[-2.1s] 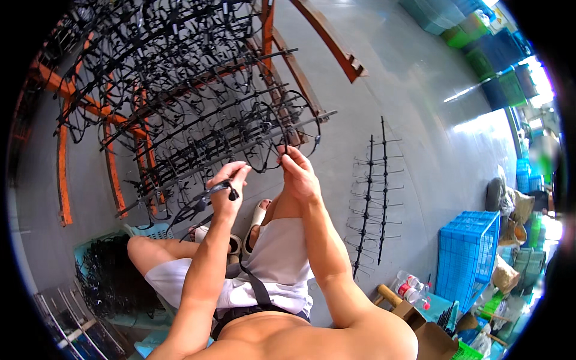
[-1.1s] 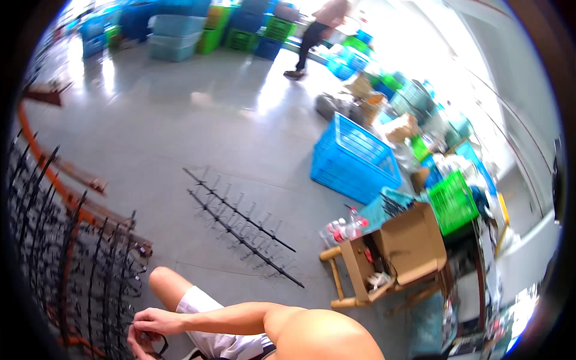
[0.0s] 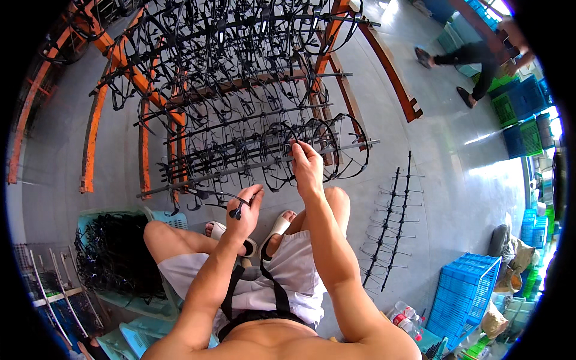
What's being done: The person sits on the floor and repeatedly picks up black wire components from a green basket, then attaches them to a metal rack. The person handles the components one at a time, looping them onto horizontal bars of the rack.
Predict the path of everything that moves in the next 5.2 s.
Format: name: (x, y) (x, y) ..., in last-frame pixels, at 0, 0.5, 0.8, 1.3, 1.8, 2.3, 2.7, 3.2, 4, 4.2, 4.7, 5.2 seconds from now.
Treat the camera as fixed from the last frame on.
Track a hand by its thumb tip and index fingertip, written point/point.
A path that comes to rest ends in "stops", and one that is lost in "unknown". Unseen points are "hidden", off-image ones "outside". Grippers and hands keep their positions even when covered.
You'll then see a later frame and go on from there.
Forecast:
black curved wire band: (209, 197) (208, 194) (209, 191) (210, 192) (277, 194) (266, 153) (262, 158) (266, 161) (261, 162) stops
left hand: (261, 193)/(260, 186) (260, 188)/(257, 181) (260, 180)/(256, 175) (257, 189)/(253, 181) (248, 239)/(240, 215) (228, 205)/(225, 196) (228, 206)/(226, 200) (229, 201)/(225, 197) (214, 206)/(208, 199) (149, 227)/(145, 224) (178, 237)/(176, 235) (130, 266)/(131, 259)
right hand: (295, 145)/(290, 143) (299, 151)/(292, 147) (293, 179)/(295, 166) (294, 184)/(305, 168) (286, 207)/(276, 200) (270, 159)/(265, 151) (271, 162)/(263, 155) (261, 195)/(263, 181) (271, 176)/(273, 168) (271, 182)/(282, 165) (183, 236)/(179, 223) (151, 280)/(144, 256)

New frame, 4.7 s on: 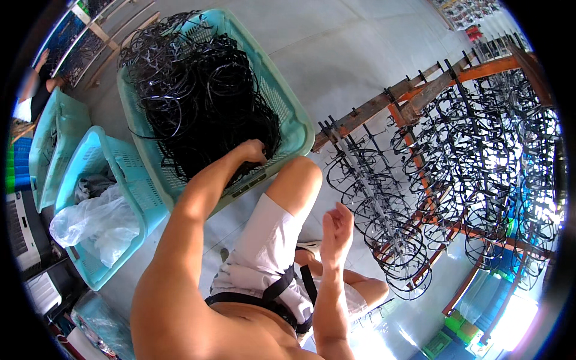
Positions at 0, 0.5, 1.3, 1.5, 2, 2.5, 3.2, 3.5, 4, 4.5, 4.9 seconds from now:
bunch of black wire bands: hidden (228, 131) (306, 235) (328, 237) (336, 242) (319, 266) (318, 255) (318, 235) (327, 233) (334, 228) (322, 216)
black curved wire band: hidden hidden hidden hidden hidden (357, 238) (397, 250) (389, 231) (387, 219) (387, 224) hidden
left hand: (263, 162)/(260, 155) (236, 151)/(242, 145) (337, 242)/(343, 218) (341, 263)/(359, 248) (346, 268)/(344, 264) (328, 281)/(334, 280) (343, 246)/(353, 216) (349, 228)/(355, 214) (359, 223)/(359, 220) (368, 217)/(365, 214) (352, 212)/(353, 204)
right hand: (326, 218)/(335, 205) (226, 183)/(246, 153) (341, 270)/(338, 262) (369, 272)/(346, 273) (372, 265)/(358, 267) (369, 259)/(355, 262) (398, 267)/(400, 261) (388, 235)/(387, 232) (396, 228)/(393, 224) (371, 236)/(380, 230) (367, 242)/(385, 237)

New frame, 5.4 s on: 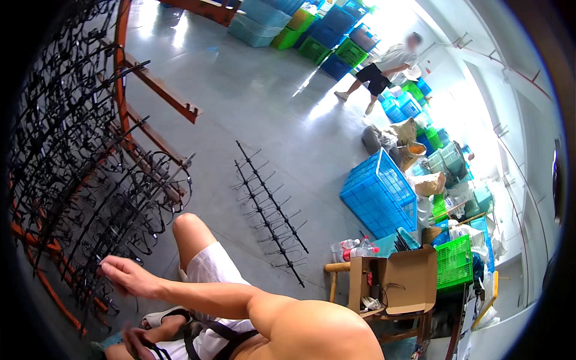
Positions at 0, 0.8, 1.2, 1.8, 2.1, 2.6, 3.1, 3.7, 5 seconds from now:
bunch of black wire bands: (155, 350) (147, 323) (145, 325) (151, 328) (151, 328) (147, 329) (147, 330) (142, 332) (153, 323)
black curved wire band: (97, 252) (85, 270) (80, 263) (96, 270) (96, 275) stops
left hand: (120, 321)/(118, 316) (123, 300)/(118, 298) (123, 301)/(117, 297) (128, 307)/(121, 298) (128, 309)/(122, 299) (124, 308)/(118, 298) (124, 306)/(118, 298) (116, 300)/(111, 297) (129, 298)/(127, 297)
right hand: (104, 267)/(103, 276) (112, 286)/(98, 268) (99, 276)/(93, 260) (103, 281)/(99, 271) (105, 284)/(100, 273) (107, 286)/(101, 276) (106, 286)/(100, 276) (110, 285)/(102, 276) (92, 266)/(99, 274)

